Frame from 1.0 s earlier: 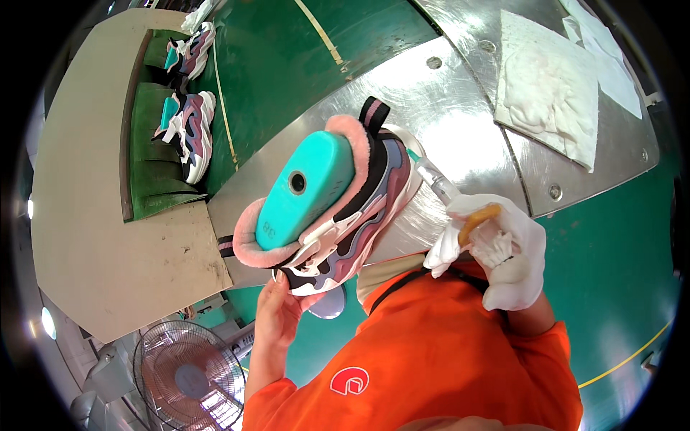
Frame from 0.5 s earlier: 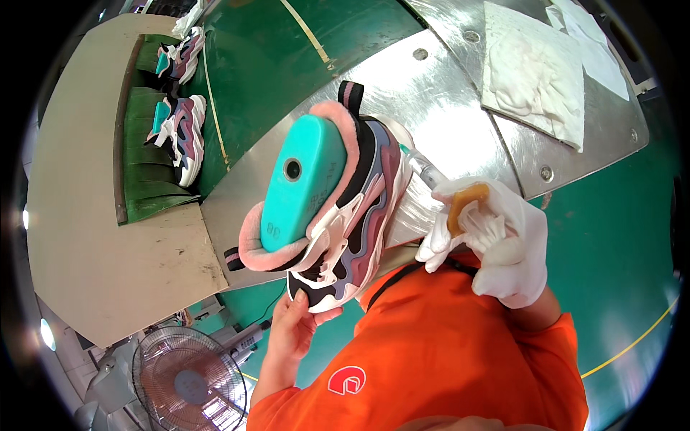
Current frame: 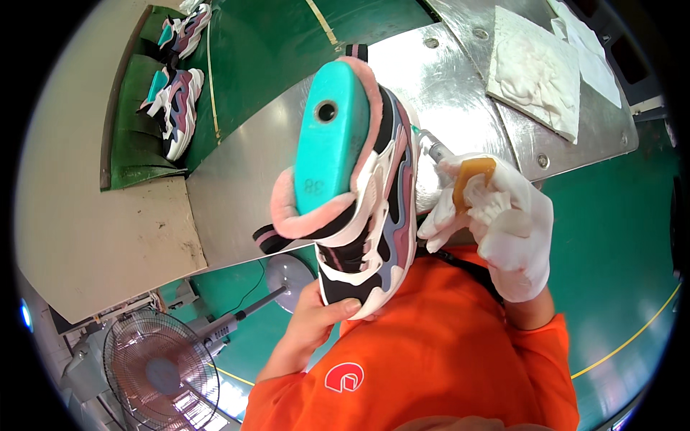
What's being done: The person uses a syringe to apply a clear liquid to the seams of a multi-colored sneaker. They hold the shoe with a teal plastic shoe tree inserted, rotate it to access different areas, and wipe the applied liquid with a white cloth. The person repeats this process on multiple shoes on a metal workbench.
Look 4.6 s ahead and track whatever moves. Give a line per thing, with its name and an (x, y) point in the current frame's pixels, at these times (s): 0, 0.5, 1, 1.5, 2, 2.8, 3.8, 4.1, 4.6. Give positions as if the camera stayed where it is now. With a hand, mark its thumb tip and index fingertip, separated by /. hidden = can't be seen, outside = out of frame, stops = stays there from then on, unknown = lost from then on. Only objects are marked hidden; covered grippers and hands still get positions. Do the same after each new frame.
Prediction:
multi-colored sneaker with teal shoe tree: (354, 189) (357, 202) (300, 215) (208, 116) (190, 52) (191, 62) (167, 77) (167, 72) (183, 69)
syringe bunched with white cloth and amber rubber piece: (466, 181) (466, 201) (509, 153) (510, 115) (525, 111) (531, 124) (260, 10) (255, 9) (525, 69)
left hand: (354, 304)/(363, 277) (370, 302)/(381, 275) (318, 289)/(356, 282) (250, 166)/(269, 157) (262, 61)/(266, 55) (274, 67)/(265, 41) (278, 51)/(271, 32) (279, 55)/(273, 34) (260, 64)/(257, 47)
right hand: (460, 246)/(443, 170) (456, 274)/(445, 185) (489, 227)/(504, 127) (468, 149)/(502, 99) (488, 129)/(519, 91) (500, 144)/(523, 101) (252, 46)/(258, 10) (256, 42)/(257, 9) (479, 88)/(508, 45)

